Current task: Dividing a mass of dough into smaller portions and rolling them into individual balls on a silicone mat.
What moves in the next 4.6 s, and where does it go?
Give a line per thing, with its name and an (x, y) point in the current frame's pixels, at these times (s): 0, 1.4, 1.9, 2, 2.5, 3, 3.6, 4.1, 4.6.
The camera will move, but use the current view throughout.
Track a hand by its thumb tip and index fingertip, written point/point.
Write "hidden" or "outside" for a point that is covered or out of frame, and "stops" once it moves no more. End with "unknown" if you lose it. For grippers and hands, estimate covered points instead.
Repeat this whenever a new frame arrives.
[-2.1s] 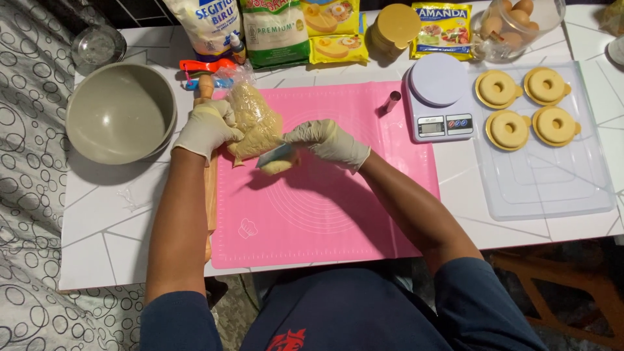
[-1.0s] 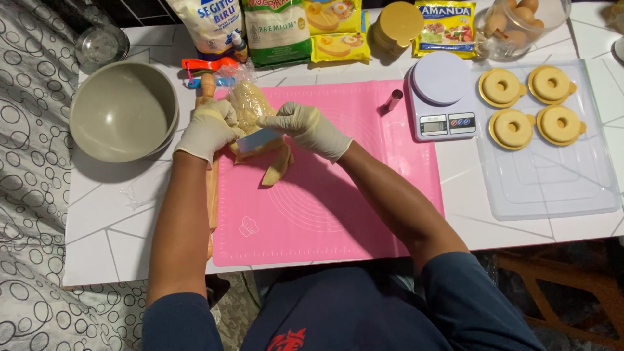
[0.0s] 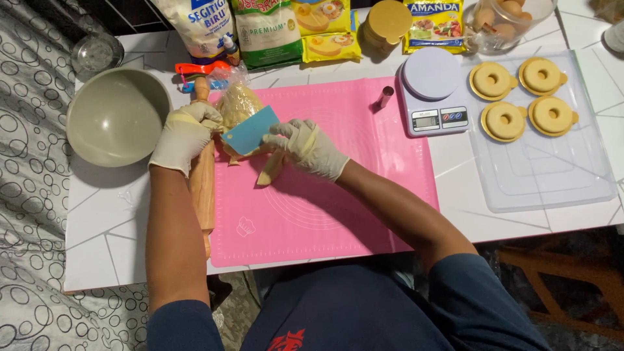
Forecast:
blue plastic dough scraper: (251, 132) (251, 132) (251, 132) (251, 132) (251, 132) (248, 137) (258, 143) (259, 147) (258, 149)
small portion of dough: (271, 168) (436, 63) (439, 70) stops
left hand: (217, 123)/(221, 118) (312, 161)/(315, 154) (319, 165)/(316, 155) (318, 165)/(314, 156) (293, 145)/(288, 145) (223, 124)/(210, 110) (214, 126)/(221, 108) (218, 124)/(228, 110) (218, 123)/(229, 110)
right hand: (280, 152)/(268, 143) (435, 60)/(431, 57) (333, 172)/(334, 169) (334, 171)/(333, 169) (322, 165)/(312, 159) (259, 132)/(247, 117) (268, 135)/(259, 134) (268, 140)/(257, 135) (269, 141)/(264, 137)

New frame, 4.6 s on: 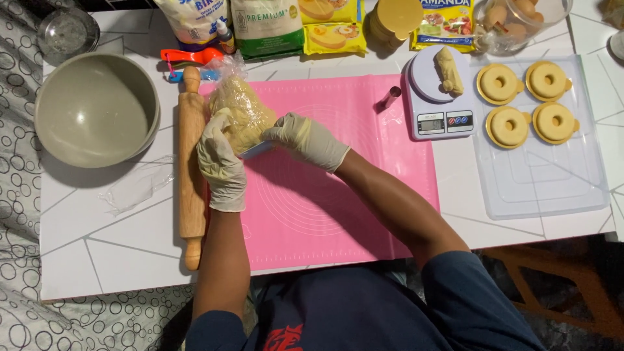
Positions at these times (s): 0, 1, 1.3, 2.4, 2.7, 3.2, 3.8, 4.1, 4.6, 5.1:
blue plastic dough scraper: (255, 150) (256, 150) (263, 154) (260, 128) stops
left hand: (215, 127)/(227, 111) (218, 127)/(228, 113) (220, 128)/(228, 113) (246, 122)/(233, 111) (246, 123)/(234, 110) (246, 124)/(236, 111) (246, 123)/(234, 113) stops
right hand: (269, 144)/(262, 138) (270, 141)/(262, 139) (267, 146)/(261, 142) (260, 151)/(273, 144) (271, 153)/(260, 145) (274, 159)/(261, 151) (336, 133)/(335, 118) (434, 71)/(434, 66) (454, 70)/(450, 74) (461, 67)/(466, 67)

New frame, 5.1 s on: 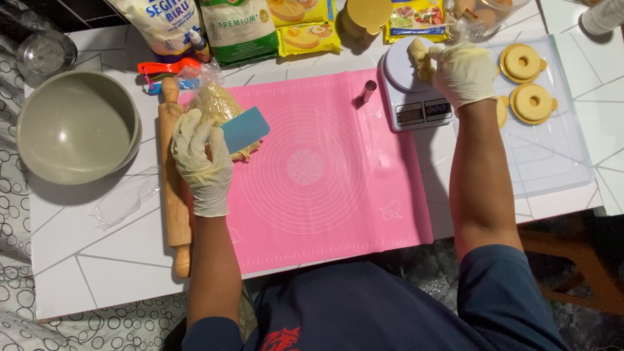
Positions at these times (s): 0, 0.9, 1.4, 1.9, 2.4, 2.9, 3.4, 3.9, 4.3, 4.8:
small portion of dough: (421, 60) (421, 60) (421, 60) (421, 57) (423, 54) (338, 157) (313, 165) (314, 168) (323, 156) (315, 161)
left hand: (218, 128)/(211, 119) (291, 173)/(293, 163) (290, 167)/(291, 159) (287, 164)/(293, 160) (287, 166)/(292, 159) (292, 166)/(291, 158) stops
right hand: (432, 55)/(438, 55) (299, 184)/(296, 174) (320, 170)/(316, 163) (417, 44)/(434, 57) (422, 44)/(434, 43) (335, 163)/(329, 145) (322, 183)/(313, 154) (314, 175)/(298, 154) (319, 160)/(309, 151) (315, 177)/(314, 139)

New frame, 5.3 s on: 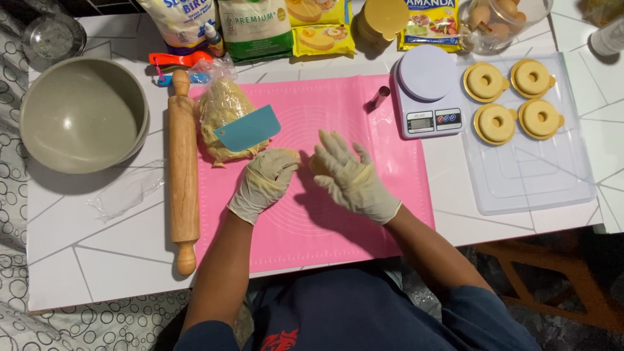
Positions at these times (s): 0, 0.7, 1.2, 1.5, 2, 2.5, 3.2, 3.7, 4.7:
left hand: (299, 166)/(297, 156) (303, 166)/(302, 160) (346, 192)/(343, 188) (355, 215)/(357, 222) (336, 239)/(333, 239) (303, 172)/(304, 169) (291, 160)/(290, 157) stops
right hand: (314, 180)/(312, 145) (355, 148)/(338, 110) (377, 106)/(375, 80) (455, 116)/(436, 68) (338, 113)/(379, 74) (341, 165)/(335, 139) (303, 167)/(303, 147) (309, 200)/(311, 165) (327, 189)/(323, 161)

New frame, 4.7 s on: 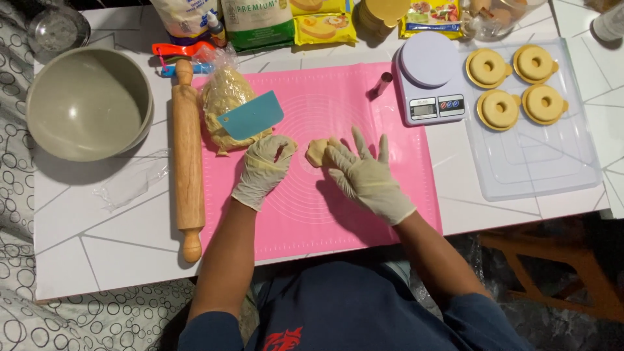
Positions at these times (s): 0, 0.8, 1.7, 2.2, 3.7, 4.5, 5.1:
right hand: (330, 174)/(326, 147) (330, 177)/(325, 153) (321, 152)/(313, 135) (315, 177)/(311, 158) (335, 173)/(325, 149) (328, 156)/(319, 137) (309, 168)/(295, 146)

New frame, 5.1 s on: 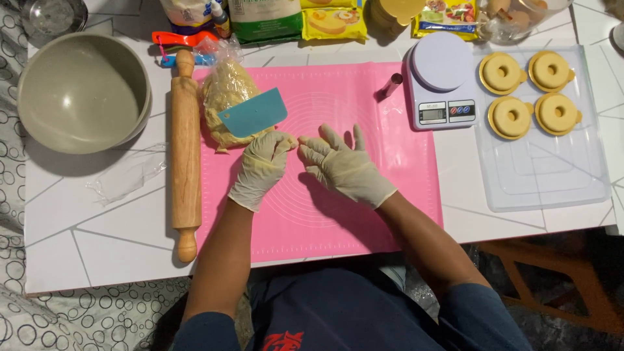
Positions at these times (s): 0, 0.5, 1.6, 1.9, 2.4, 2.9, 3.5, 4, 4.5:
small portion of dough: (320, 156) (321, 155) (331, 152) (333, 151) (334, 153) (333, 152) (332, 157) (329, 164) (330, 163)
right hand: (309, 172)/(297, 149) (324, 173)/(327, 153) (322, 192)/(314, 169) (334, 191)/(322, 167) (322, 165)/(313, 144) (331, 162)/(324, 139) (326, 150)/(328, 149) (342, 200)/(327, 164) (337, 177)/(337, 146)

